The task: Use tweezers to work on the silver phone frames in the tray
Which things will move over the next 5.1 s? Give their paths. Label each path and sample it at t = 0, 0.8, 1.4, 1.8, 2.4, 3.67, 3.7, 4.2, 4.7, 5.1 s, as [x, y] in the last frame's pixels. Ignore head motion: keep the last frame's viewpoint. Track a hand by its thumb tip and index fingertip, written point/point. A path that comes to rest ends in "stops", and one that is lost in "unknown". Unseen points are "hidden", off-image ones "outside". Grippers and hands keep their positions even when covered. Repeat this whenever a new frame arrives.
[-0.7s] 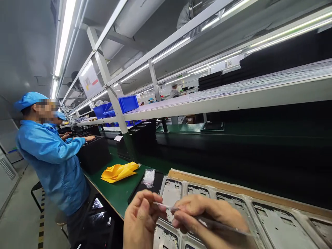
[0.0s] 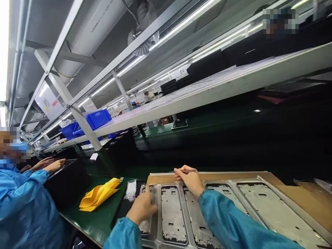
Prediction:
metal tweezers: [183, 172] [158, 176] [157, 183] stops
left hand: [148, 204]/[147, 182] [146, 192]/[145, 183] [147, 194]/[147, 188] stops
right hand: [172, 168]/[177, 174] [148, 177]/[156, 181] [149, 185]/[154, 187] stops

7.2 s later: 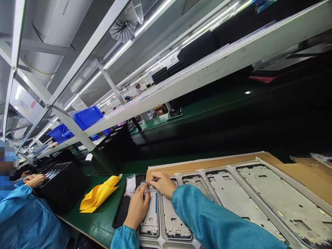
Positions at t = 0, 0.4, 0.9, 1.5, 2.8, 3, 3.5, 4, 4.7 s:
left hand: [147, 192]/[149, 184] [147, 192]/[149, 184] [146, 192]/[143, 182] [147, 194]/[140, 180] [147, 194]/[149, 186] stops

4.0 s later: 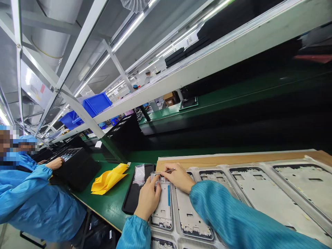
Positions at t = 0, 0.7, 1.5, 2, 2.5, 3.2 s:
left hand: [158, 184]/[160, 176] [157, 184]/[160, 176] [156, 185]/[159, 176] [150, 183]/[153, 176] [139, 184]/[139, 187] [138, 183]/[138, 188]
right hand: [161, 172]/[166, 177] [162, 174]/[166, 177] [164, 170]/[167, 172] stops

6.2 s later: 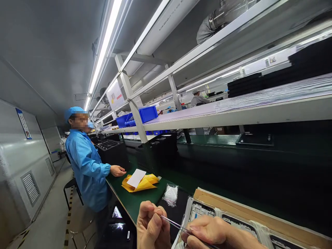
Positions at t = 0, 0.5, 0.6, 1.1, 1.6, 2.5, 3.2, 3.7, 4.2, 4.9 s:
metal tweezers: hidden hidden hidden [244, 191] [275, 204] [270, 203] [279, 221] [261, 223] stops
silver phone frame with blue strips: [238, 228] [238, 228] [238, 228] [238, 228] outside outside outside stops

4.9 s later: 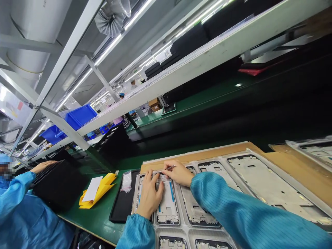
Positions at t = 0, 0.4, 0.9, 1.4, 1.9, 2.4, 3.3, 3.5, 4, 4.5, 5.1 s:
metal tweezers: [167, 169] [167, 169] [168, 170] [169, 168] [168, 171] [169, 171] [173, 163] [171, 167] [169, 172] stops
right hand: [163, 172]/[166, 174] [164, 172]/[166, 174] [163, 173]/[166, 175] [163, 171]/[166, 173] [164, 174]/[167, 176] [165, 173]/[167, 175] [167, 165]/[170, 168] [166, 169]/[169, 170] [165, 175]/[167, 177] stops

